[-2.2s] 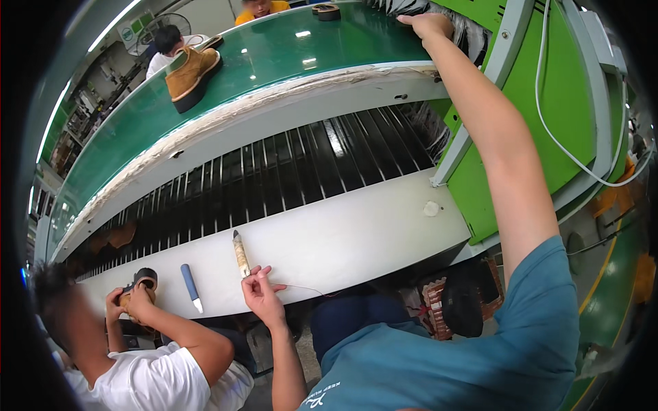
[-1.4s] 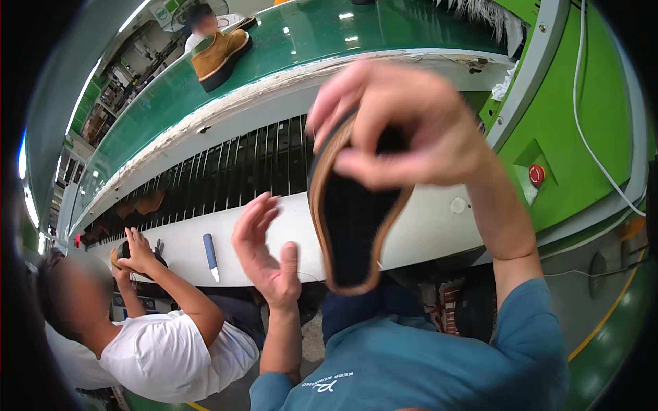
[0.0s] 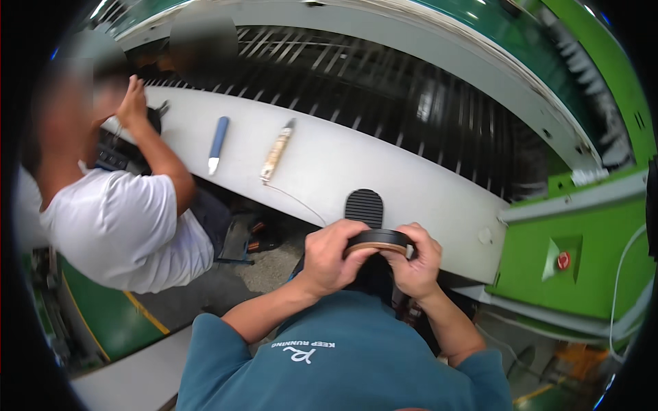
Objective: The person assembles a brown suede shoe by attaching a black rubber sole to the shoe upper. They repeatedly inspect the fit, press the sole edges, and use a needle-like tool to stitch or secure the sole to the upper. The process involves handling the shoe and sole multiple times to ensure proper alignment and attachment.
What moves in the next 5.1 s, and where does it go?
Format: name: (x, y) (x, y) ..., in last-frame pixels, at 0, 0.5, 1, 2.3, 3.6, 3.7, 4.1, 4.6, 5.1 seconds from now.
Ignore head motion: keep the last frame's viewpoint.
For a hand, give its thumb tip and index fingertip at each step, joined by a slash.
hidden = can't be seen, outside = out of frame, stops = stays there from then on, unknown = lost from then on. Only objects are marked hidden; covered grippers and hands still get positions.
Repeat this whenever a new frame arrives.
black rubber sole with tan welt: (372, 228) (369, 169) (364, 177) (357, 168) (357, 168) (357, 168) (349, 178) (408, 140) (368, 185)
brown suede shoe upper: hidden hidden hidden (441, 177) (428, 218) (429, 218) (446, 187) (444, 190) (439, 190)
left hand: (377, 246)/(365, 227) (371, 116)/(365, 114) (365, 132)/(357, 126) (454, 134)/(442, 107) (461, 217)/(470, 188) (464, 216)/(472, 186) (370, 127)/(357, 109) (405, 127)/(409, 102) (361, 180)/(356, 179)
right hand: (377, 248)/(395, 232) (448, 139)/(459, 124) (518, 151)/(526, 142) (476, 206)/(440, 182) (393, 245)/(444, 209) (396, 239)/(446, 208) (441, 218)/(469, 199) (439, 217)/(460, 204) (434, 213)/(453, 204)

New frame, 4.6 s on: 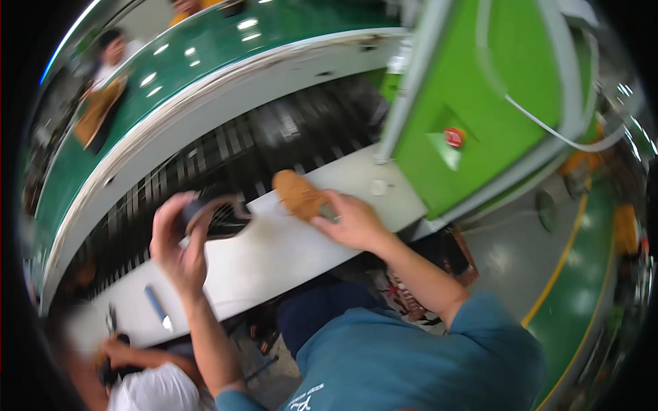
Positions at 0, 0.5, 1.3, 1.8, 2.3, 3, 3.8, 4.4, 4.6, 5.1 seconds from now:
black rubber sole with tan welt: (218, 216) (250, 255) (257, 246) (263, 237) (253, 221) (256, 223) (239, 235) (226, 252) (225, 255) (232, 246)
brown suede shoe upper: (304, 197) (301, 202) (315, 208) (315, 208) (316, 203) (324, 225) (293, 238) (285, 250) (287, 245) (282, 254)
left hand: (204, 214)/(187, 199) (235, 262)/(234, 264) (222, 361)/(195, 328) (235, 192)/(229, 180) (233, 188)/(223, 175) (244, 201)/(234, 185) (172, 219)/(226, 191) (179, 248)/(221, 203) (178, 236)/(220, 198) (267, 237)/(230, 197)
right hand: (316, 221)/(325, 194) (310, 223)/(321, 199) (294, 387)/(287, 353) (323, 226)/(338, 160) (327, 219)/(331, 192) (325, 280)/(331, 231) (305, 294)/(309, 239) (298, 301)/(302, 248) (301, 297)/(303, 247) (304, 300)/(308, 250)

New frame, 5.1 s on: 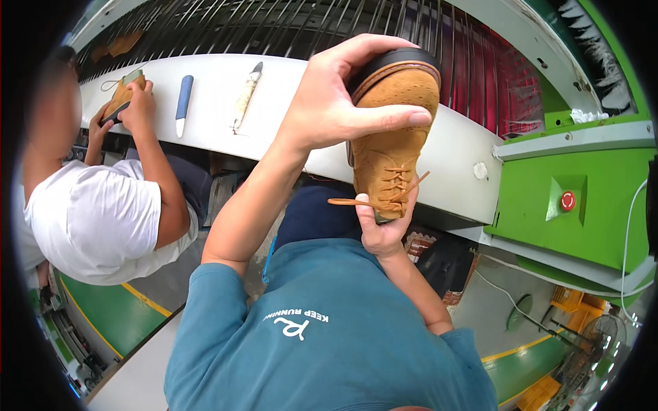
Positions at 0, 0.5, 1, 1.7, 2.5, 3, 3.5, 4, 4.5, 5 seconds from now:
black rubber sole with tan welt: (362, 90) (360, 90) (355, 84) (354, 84) (353, 84) (354, 86) (382, 12) (383, 4) (386, 1) (374, 11)
brown suede shoe upper: (391, 144) (384, 144) (382, 141) (378, 142) (381, 141) (382, 143) (409, 90) (412, 86) (374, 104) (369, 113)
right hand: (357, 202)/(398, 162) (352, 202)/(397, 160) (352, 200)/(394, 156) (353, 198)/(393, 157) (354, 196)/(394, 156) (355, 196)/(391, 156) (372, 165)/(414, 114) (374, 170)/(421, 110) (341, 195)/(411, 123) (342, 202)/(408, 130)

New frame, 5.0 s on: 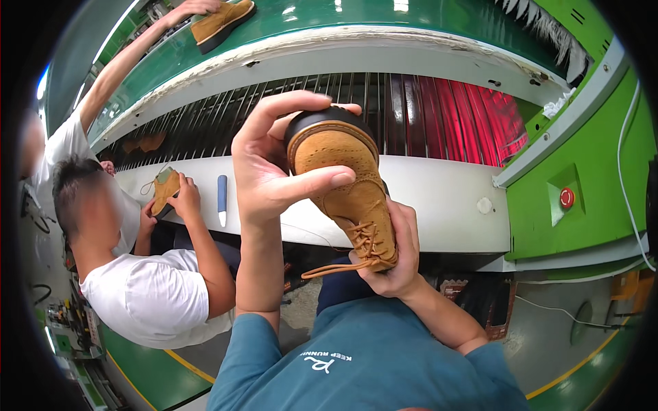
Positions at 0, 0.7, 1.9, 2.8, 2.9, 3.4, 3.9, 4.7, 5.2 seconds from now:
black rubber sole with tan welt: (327, 123) (323, 129) (331, 131) (389, 129) (389, 131) (378, 137) (365, 136) (351, 153) (332, 150)
brown suede shoe upper: (347, 195) (349, 197) (379, 169) (432, 153) (432, 154) (422, 154) (411, 150) (396, 158) (382, 170)
left hand: (351, 178)/(320, 93) (349, 164)/(335, 100) (378, 139)/(356, 86) (385, 158)/(374, 119) (381, 156)/(372, 120) (378, 156)/(367, 128) (364, 153)/(358, 132) (326, 115)/(365, 109) (306, 122)/(353, 104)
right hand: (350, 263)/(387, 197) (355, 256)/(388, 197) (386, 230)/(405, 180) (446, 207)/(444, 160) (450, 206)/(444, 164) (436, 202)/(435, 159) (418, 197)/(418, 164) (406, 218)/(418, 175) (405, 231)/(418, 166)

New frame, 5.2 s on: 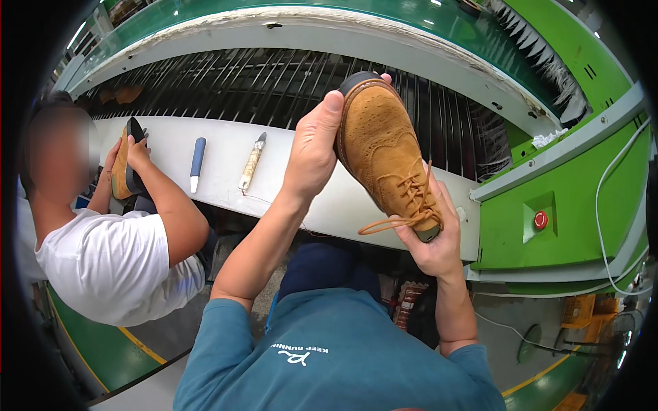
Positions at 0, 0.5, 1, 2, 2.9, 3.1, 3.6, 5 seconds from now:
black rubber sole with tan welt: (342, 128) (381, 137) (374, 147) (368, 192) (344, 267) (345, 271) (342, 271) (406, 167)
brown suede shoe upper: (389, 159) (390, 184) (384, 192) (362, 236) (343, 307) (342, 310) (343, 308) (372, 161)
left hand: (328, 94)/(373, 90) (348, 200)/(345, 126) (351, 216)/(356, 130) (341, 192)/(360, 198) (325, 275)/(342, 280) (330, 276)/(347, 279) (322, 273)/(345, 274) (375, 176)/(369, 123)
right hand: (395, 223)/(421, 163) (417, 215)/(417, 172) (417, 229)/(414, 175) (401, 242)/(366, 225) (369, 304)/(342, 299) (367, 308)/(344, 301) (371, 304)/(339, 299) (427, 142)/(428, 86)

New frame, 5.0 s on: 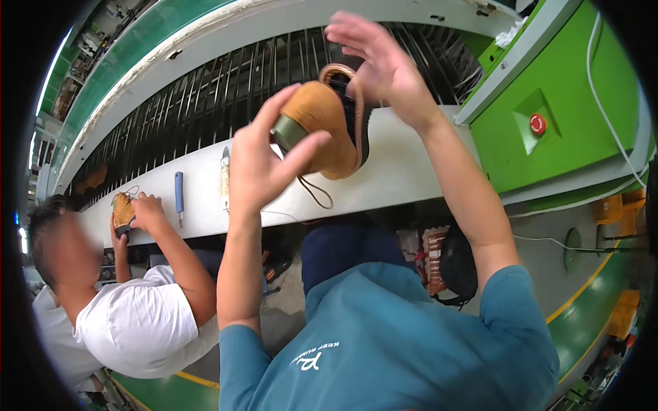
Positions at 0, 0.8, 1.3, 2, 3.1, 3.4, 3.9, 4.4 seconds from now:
black rubber sole with tan welt: (358, 118) (338, 113) (329, 116) (338, 124) (347, 123) (347, 123) (350, 125) (365, 129)
brown suede shoe upper: (319, 128) (300, 126) (292, 132) (302, 140) (306, 141) (311, 139) (316, 140) (324, 149)
left hand: (328, 142)/(300, 91) (292, 100)/(276, 93) (301, 127)/(282, 108) (320, 147)/(276, 139) (322, 151)/(280, 135) (328, 150)/(291, 124) (334, 160)/(290, 134) (341, 177)/(294, 151)
right hand: (357, 82)/(338, 24) (362, 50)/(311, 68) (324, 70)/(297, 77) (338, 75)/(305, 78) (355, 70)/(325, 73) (351, 72)/(317, 78) (352, 81)/(316, 85) (378, 92)/(339, 92)

